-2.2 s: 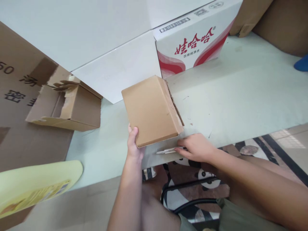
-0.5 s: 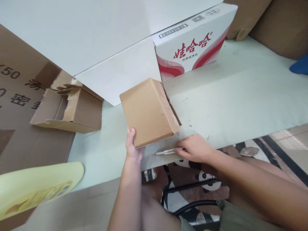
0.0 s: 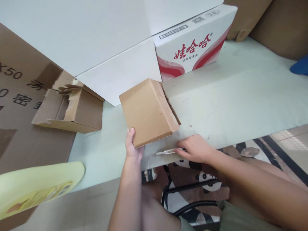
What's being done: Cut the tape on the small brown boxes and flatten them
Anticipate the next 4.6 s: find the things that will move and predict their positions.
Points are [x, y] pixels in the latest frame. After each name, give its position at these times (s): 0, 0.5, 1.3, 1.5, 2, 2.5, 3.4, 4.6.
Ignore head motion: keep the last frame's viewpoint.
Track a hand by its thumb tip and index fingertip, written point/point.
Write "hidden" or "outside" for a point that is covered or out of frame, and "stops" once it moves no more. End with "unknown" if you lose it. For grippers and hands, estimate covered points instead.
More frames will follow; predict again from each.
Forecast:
small brown cardboard box: [149, 112] [148, 112] [149, 112] [149, 112] [150, 113] [153, 113] [157, 116] [141, 112]
white utility knife: [170, 151] [171, 151] [170, 152] [170, 152] [170, 152] [171, 152] [170, 152] [185, 131]
left hand: [133, 127]/[137, 122] [132, 127]/[136, 123] [132, 127]/[136, 124] [132, 127]/[137, 123] [133, 127]/[136, 123] [136, 128]/[137, 123] [141, 129]/[139, 123] [125, 127]/[134, 124]
right hand: [176, 148]/[183, 151] [176, 148]/[184, 151] [176, 148]/[184, 151] [175, 148]/[184, 151] [176, 149]/[184, 152] [175, 149]/[183, 152] [175, 148]/[182, 150] [178, 136]/[192, 141]

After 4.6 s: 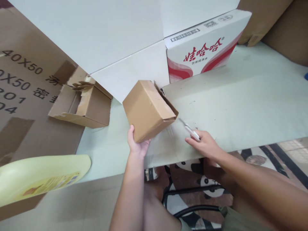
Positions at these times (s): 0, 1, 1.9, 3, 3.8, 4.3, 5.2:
small brown cardboard box: [149, 110] [165, 115] stops
white utility knife: [192, 132] [193, 136] [192, 137] [190, 138] [189, 138] [189, 140] [187, 143]
left hand: [133, 124]/[142, 122] [148, 127]/[144, 122] [147, 125]/[146, 121] stops
right hand: [184, 136]/[198, 142] [179, 138]/[183, 144] [183, 143]/[183, 146] [183, 143]/[181, 145] [183, 143]/[188, 145] [183, 144]/[183, 146] [181, 143]/[176, 141]

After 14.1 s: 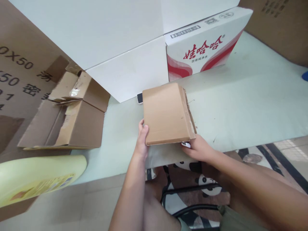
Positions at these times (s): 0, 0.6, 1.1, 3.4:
white utility knife: [186, 144] [186, 145] [186, 145] [194, 137]
right hand: [181, 145]/[177, 142] [181, 145]/[178, 142] [182, 145]/[178, 142] [185, 138]/[182, 133]

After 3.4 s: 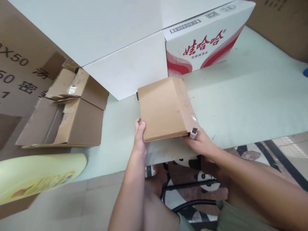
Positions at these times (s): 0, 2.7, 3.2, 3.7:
small brown cardboard box: [166, 110] [166, 110] [165, 114] [172, 126]
white utility knife: [193, 134] [209, 120] [220, 113] [230, 111]
left hand: [143, 121]/[143, 119] [142, 124]/[146, 121] [144, 137]/[143, 139] unknown
right hand: [184, 135]/[181, 131] [194, 121]/[200, 131] [206, 111]/[206, 119] [215, 111]/[213, 118]

